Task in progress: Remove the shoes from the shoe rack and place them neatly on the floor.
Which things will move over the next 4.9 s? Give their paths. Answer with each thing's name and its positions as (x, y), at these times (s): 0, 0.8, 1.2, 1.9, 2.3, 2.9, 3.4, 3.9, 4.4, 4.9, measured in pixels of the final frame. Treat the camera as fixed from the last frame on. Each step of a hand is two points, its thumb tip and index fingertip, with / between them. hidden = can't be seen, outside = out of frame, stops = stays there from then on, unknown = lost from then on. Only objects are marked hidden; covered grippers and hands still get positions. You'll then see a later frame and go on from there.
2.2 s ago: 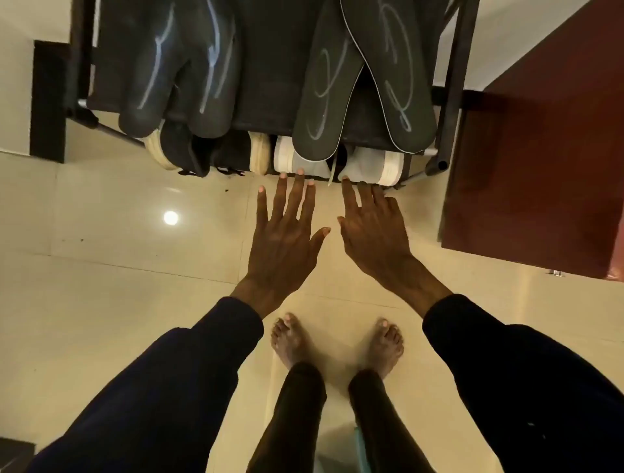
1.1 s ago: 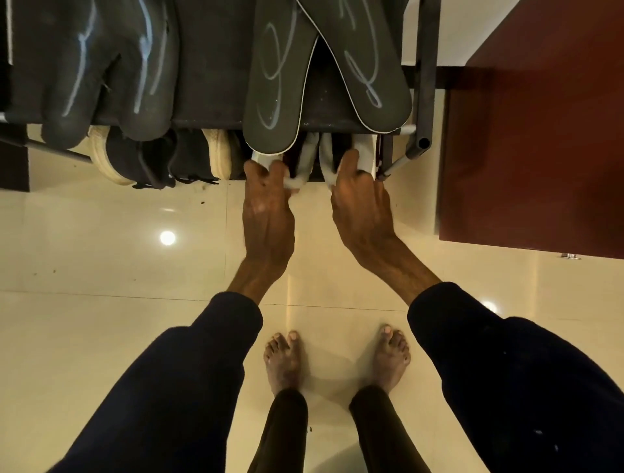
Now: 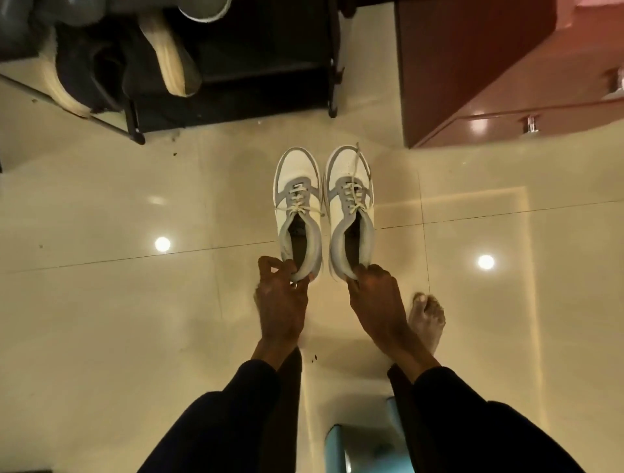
white and grey sneaker (left shoe): (297, 210) (335, 244) (335, 250) stops
white and grey sneaker (right shoe): (349, 208) (377, 243) (367, 249) stops
black sneaker (left shoe): (83, 73) (83, 73) (83, 73) (83, 73) (76, 83) (102, 103) (168, 175) (234, 258) (238, 269) (245, 267)
black sneaker (right shoe): (164, 59) (164, 59) (164, 59) (164, 59) (160, 62) (182, 74) (233, 180) (279, 252) (281, 263) (284, 260)
left hand: (309, 275)/(297, 266) (340, 309)/(334, 301) (297, 249)/(293, 245) (95, 120)/(89, 80) (99, 107)/(96, 86) (115, 133)/(102, 135) (182, 236)/(170, 242) (233, 309)/(221, 311) (243, 312)/(233, 308) (186, 203)/(182, 204)
right hand: (349, 278)/(353, 276) (372, 306)/(373, 304) (347, 265)/(340, 261) (158, 126)/(131, 82) (154, 96)/(136, 57) (167, 110)/(184, 99) (232, 244)/(240, 235) (273, 306)/(277, 302) (282, 318)/(285, 315) (277, 194)/(272, 193)

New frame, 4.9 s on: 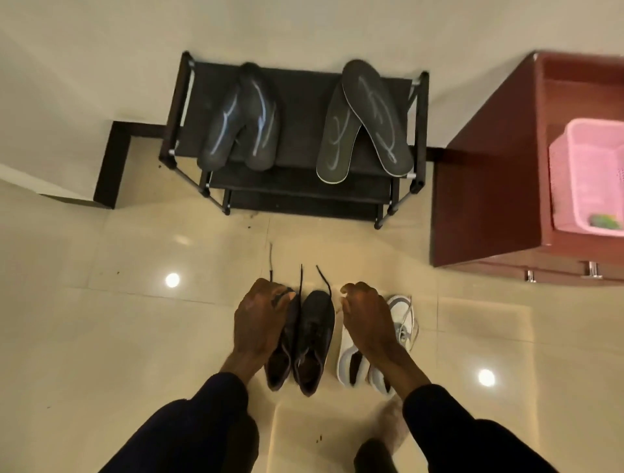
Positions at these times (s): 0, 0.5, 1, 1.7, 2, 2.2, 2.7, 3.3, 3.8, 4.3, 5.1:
dark grey flat slipper sole with chalk loops: (337, 137) (337, 137) (338, 138) (351, 173) (392, 257) (431, 316) (462, 369) (470, 373) (478, 364) stops
dark grey flat slipper sole with chalk scribbles: (376, 117) (376, 117) (374, 107) (396, 178) (442, 293) (476, 354) (498, 397) (503, 399) (502, 390) stops
left hand: (291, 289)/(286, 287) (307, 186)/(298, 182) (329, 167)/(327, 178) (338, 225)/(334, 227) (387, 330)/(383, 330) (428, 386)/(423, 383) (452, 413)/(452, 419) (457, 416)/(447, 411) (432, 355)/(426, 350) (274, 220)/(278, 224) (209, 147)/(209, 151)
right hand: (348, 294)/(343, 292) (361, 191)/(365, 181) (385, 156)/(410, 149) (412, 225)/(416, 229) (451, 348)/(453, 351) (482, 406)/(485, 409) (494, 432)/(494, 437) (500, 434)/(502, 436) (476, 371)/(476, 370) (347, 237)/(347, 233) (258, 137)/(265, 142)

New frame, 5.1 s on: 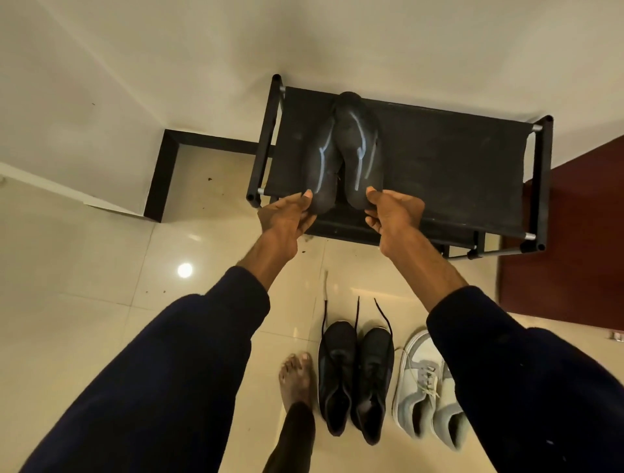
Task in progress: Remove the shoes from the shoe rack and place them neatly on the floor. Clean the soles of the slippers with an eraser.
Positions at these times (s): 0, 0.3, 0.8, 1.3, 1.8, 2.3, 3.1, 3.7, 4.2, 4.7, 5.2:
black worn slipper sole with one chalk line: (321, 164) (343, 206) (502, 399) (520, 417) (494, 404) stops
black worn slipper sole with two chalk lines: (360, 151) (393, 218) (548, 393) (531, 423) (497, 406) stops
left hand: (314, 196)/(310, 198) (350, 257)/(342, 249) outside/(518, 463) (536, 459)/(537, 455) (494, 447)/(493, 443) outside/(536, 466) outside outside outside outside outside
right hand: (369, 188)/(374, 192) (424, 270)/(426, 266) outside (566, 472)/outside (520, 469)/(516, 469) outside outside outside outside outside outside/(572, 472)

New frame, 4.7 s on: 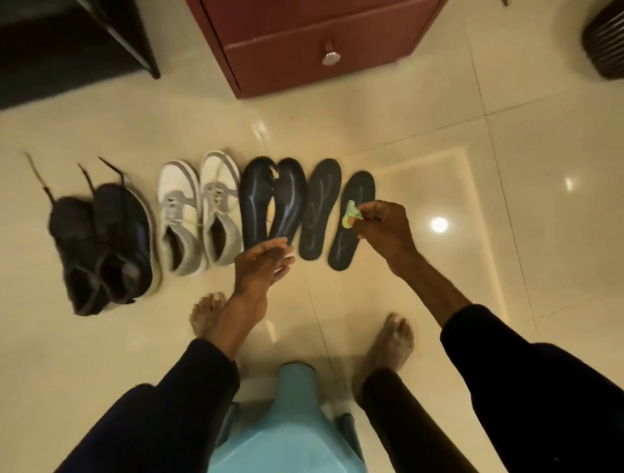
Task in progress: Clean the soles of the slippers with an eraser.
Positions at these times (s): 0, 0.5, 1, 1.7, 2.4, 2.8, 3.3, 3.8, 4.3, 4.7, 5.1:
dark grey flat slipper sole with chalk scribbles: (351, 220) (351, 220) (359, 213) (366, 173) (351, 220) (348, 285) (326, 261) (312, 254) (323, 248) (342, 274) (343, 274)
small green and yellow eraser: (351, 215) (358, 233) (356, 217) (368, 199) (310, 322) (292, 401) (295, 333) (280, 329) (316, 290) (336, 299) (330, 298)
left hand: (290, 249)/(290, 244) (345, 253)/(336, 248) (342, 236)/(336, 232) (326, 174)/(365, 188) (298, 253)/(343, 257) (286, 327)/(332, 319) (280, 289)/(310, 289) (282, 269)/(307, 275) (289, 266)/(313, 264) (312, 281)/(336, 288) (316, 281)/(336, 287)
right hand: (349, 223)/(355, 216) (354, 234)/(362, 230) (351, 215)/(357, 208) (370, 195)/(368, 178) (320, 306)/(317, 292) (315, 375)/(300, 371) (309, 317)/(301, 307) (293, 319)/(286, 312) (323, 284)/(319, 273) (346, 289)/(343, 277) (333, 291)/(331, 278)

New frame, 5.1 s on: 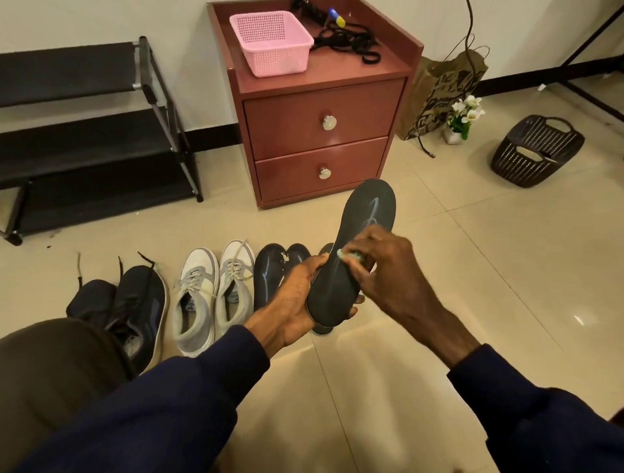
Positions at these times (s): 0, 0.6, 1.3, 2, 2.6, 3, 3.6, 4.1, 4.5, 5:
dark grey flat slipper sole with chalk scribbles: (353, 251) (347, 236) (360, 223) (368, 239) (372, 241) (366, 244) (360, 238) (353, 226) (353, 232) (359, 241)
small green and yellow eraser: (343, 254) (341, 257) (353, 248) (370, 249) (347, 272) (361, 248) (330, 291) (357, 256) (349, 263) (332, 288)
left hand: (329, 257)/(348, 268) (322, 246)/(343, 260) (334, 235)/(350, 245) (345, 242)/(362, 258) (345, 251)/(360, 264) (342, 250)/(360, 263) (336, 246)/(354, 259) (330, 242)/(350, 250) (328, 243)/(347, 252) (334, 250)/(350, 260)
right hand: (346, 262)/(343, 249) (345, 265)/(341, 255) (350, 266)/(349, 255) (374, 258)/(371, 244) (353, 278)/(347, 267) (366, 253)/(365, 240) (339, 300)/(334, 290) (357, 272)/(356, 263) (347, 286)/(346, 277) (340, 300)/(338, 297)

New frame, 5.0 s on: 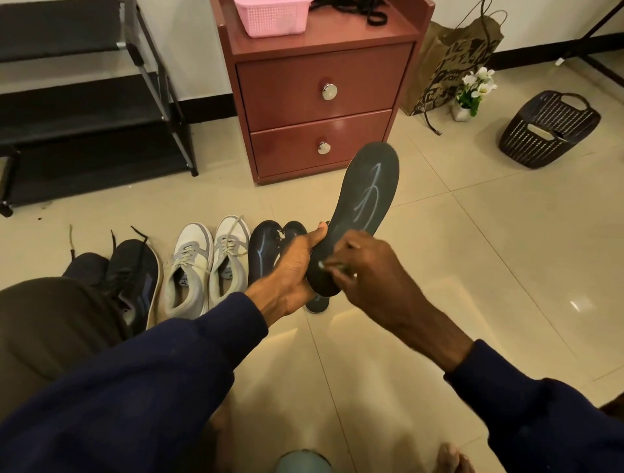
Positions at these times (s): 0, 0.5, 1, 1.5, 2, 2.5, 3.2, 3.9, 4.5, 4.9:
dark grey flat slipper sole with chalk scribbles: (355, 216) (357, 225) (357, 225) (357, 214) (351, 215) (351, 218) (348, 225) (356, 229) (351, 219) (348, 218)
small green and yellow eraser: (324, 264) (357, 223) (323, 258) (328, 254) (358, 228) (350, 245) (356, 235) (362, 217) (311, 280) (315, 278)
right hand: (332, 277)/(330, 274) (356, 235)/(356, 226) (329, 270)/(327, 263) (340, 257)/(338, 242) (361, 238)/(362, 225) (352, 257)/(349, 247) (356, 244)/(356, 229) (358, 230)/(358, 215) (329, 278)/(323, 270) (332, 275)/(328, 268)

